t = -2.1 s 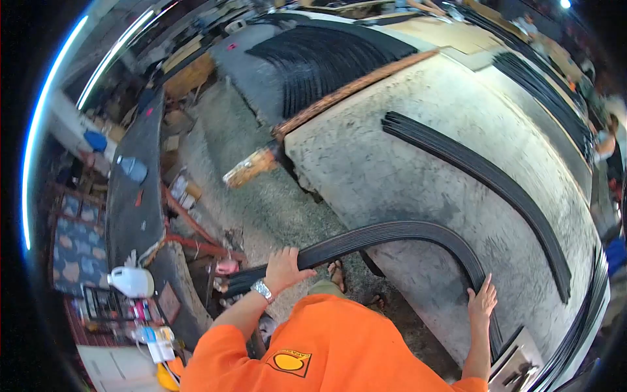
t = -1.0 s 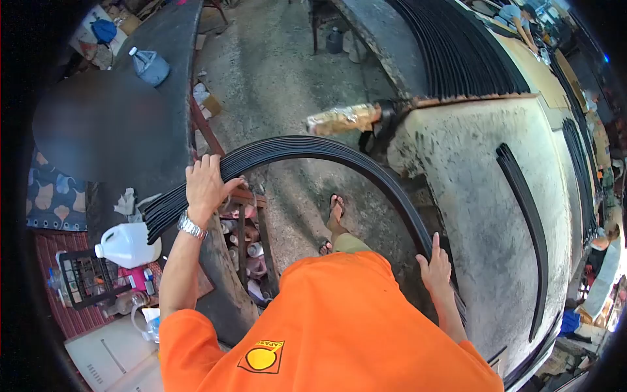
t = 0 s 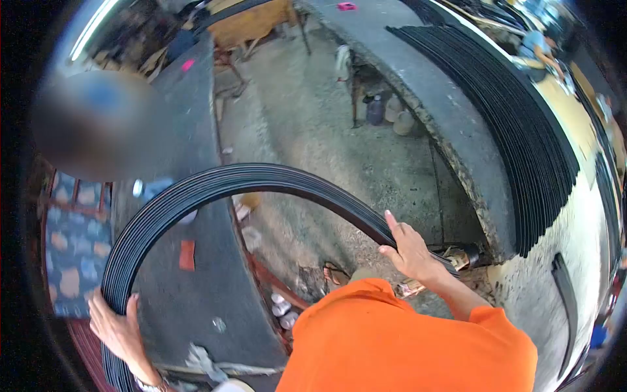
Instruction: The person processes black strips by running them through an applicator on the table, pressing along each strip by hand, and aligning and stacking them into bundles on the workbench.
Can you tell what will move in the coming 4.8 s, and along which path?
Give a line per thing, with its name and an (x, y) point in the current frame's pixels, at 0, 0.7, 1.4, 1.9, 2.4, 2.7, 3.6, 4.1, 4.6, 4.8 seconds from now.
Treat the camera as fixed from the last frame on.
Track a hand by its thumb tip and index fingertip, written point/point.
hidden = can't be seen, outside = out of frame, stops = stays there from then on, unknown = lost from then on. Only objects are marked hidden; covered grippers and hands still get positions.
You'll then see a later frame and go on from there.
bundle of black strips: (230, 178) (281, 57) (291, 17) (319, 3) (329, 6) (332, 11) (335, 16) (331, 14) (331, 28) (331, 28)
left hand: (127, 295)/(94, 287) (171, 90)/(158, 72) (221, 27)/(217, 17) (269, 0)/outside outside outside (317, 6)/outside (317, 5)/outside outside outside
right hand: (382, 250)/(391, 213) (364, 125)/(378, 103) (338, 45)/(348, 34) (355, 33)/(366, 23) (352, 29)/(366, 22) (347, 27)/(363, 22) (338, 18)/(353, 14) stops

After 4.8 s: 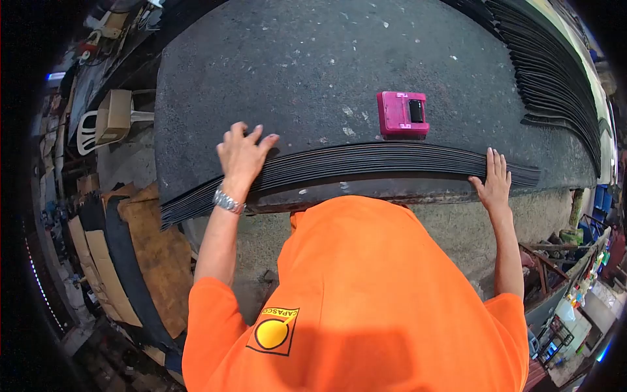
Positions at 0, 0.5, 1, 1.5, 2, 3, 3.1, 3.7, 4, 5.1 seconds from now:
bundle of black strips: (358, 158) (387, 155) (398, 152) stops
left hand: (274, 139)/(258, 129) (342, 188)/(339, 139) (361, 181)/(369, 133) (366, 153)/(356, 125) (362, 150)/(355, 124) (364, 148)/(353, 126) (364, 148)/(352, 126) (365, 149)/(354, 128) (362, 150)/(356, 132) (360, 149)/(357, 130)
right hand: (471, 178)/(489, 149) (471, 178)/(492, 150) (484, 184)/(505, 157) (524, 131)/(528, 125) (533, 113)/(531, 109) (531, 122)/(532, 117) (527, 126)/(529, 122) (498, 146)/(505, 139) (486, 161)/(496, 153) (486, 162)/(491, 159)

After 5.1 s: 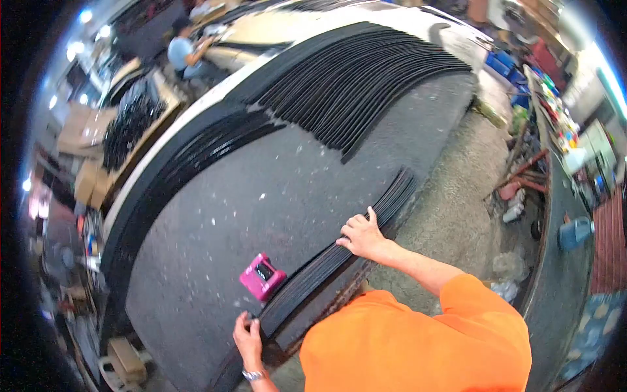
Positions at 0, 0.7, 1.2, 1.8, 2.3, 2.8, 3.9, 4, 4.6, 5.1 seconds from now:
long black strip: hidden hidden hidden (261, 306) (257, 310) (271, 302) (235, 224) (225, 195) (199, 237) (188, 257)
left hand: (255, 323)/(245, 313) (263, 297)/(231, 269) (264, 293)/(229, 264) (249, 328)/(237, 321) (244, 333)/(230, 328) (219, 357)/(215, 355) unknown
right hand: (340, 243)/(346, 232) (339, 241)/(343, 230) (340, 241)/(343, 230) (344, 241)/(345, 232) (357, 241)/(354, 233) (381, 226)/(377, 221) unknown

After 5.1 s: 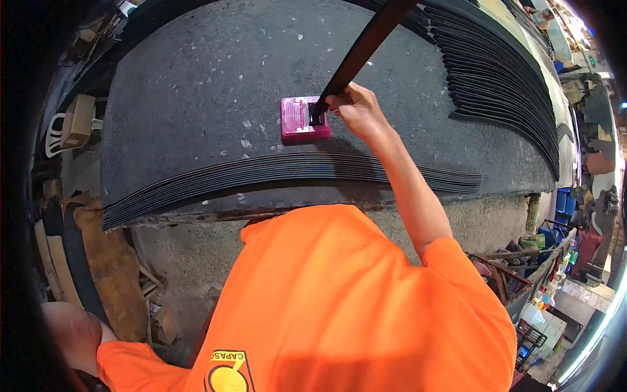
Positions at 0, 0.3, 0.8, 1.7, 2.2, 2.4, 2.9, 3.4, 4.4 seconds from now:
long black strip: (395, 10) outside outside (200, 144) (210, 120) (215, 120) (228, 115) (225, 114) (329, 106)
right hand: (331, 101)/(328, 94) (335, 97)/(333, 91) (364, 109)/(359, 100) (329, 157)/(321, 147) (257, 123)/(255, 116) (260, 123)/(259, 115) (279, 119)/(279, 113) (269, 122)/(269, 116) (444, 135)/(446, 134)

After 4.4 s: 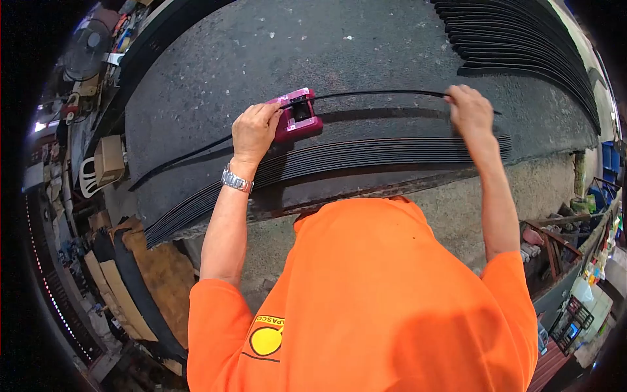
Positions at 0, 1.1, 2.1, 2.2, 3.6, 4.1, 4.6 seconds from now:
long black strip: (304, 99) (463, 137) (502, 117) (502, 124) hidden (239, 107) (158, 168)
left hand: (279, 111)/(277, 106) (291, 105)/(285, 101) (302, 88)/(298, 85) (301, 89)/(296, 86) unknown
right hand: (449, 97)/(452, 96) (590, 219)/(593, 218) unknown

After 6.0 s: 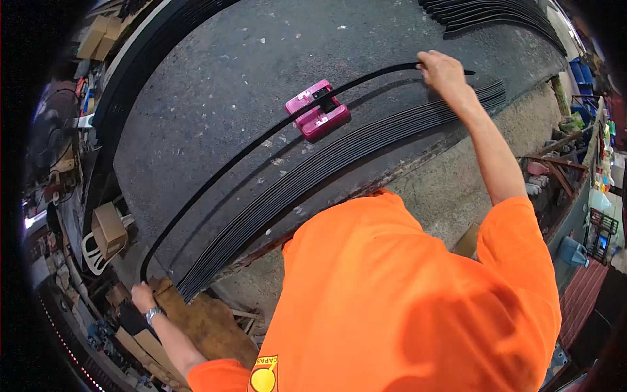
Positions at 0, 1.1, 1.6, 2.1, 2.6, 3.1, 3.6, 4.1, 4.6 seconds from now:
long black strip: (269, 132) (443, 61) (469, 64) (492, 68) (362, 62) (201, 152) (197, 148) (201, 121) (210, 95)
left hand: (143, 282)/(140, 287) (248, 160)/(243, 162) unknown
right hand: (420, 64)/(422, 61) (564, 108)/(567, 107) unknown

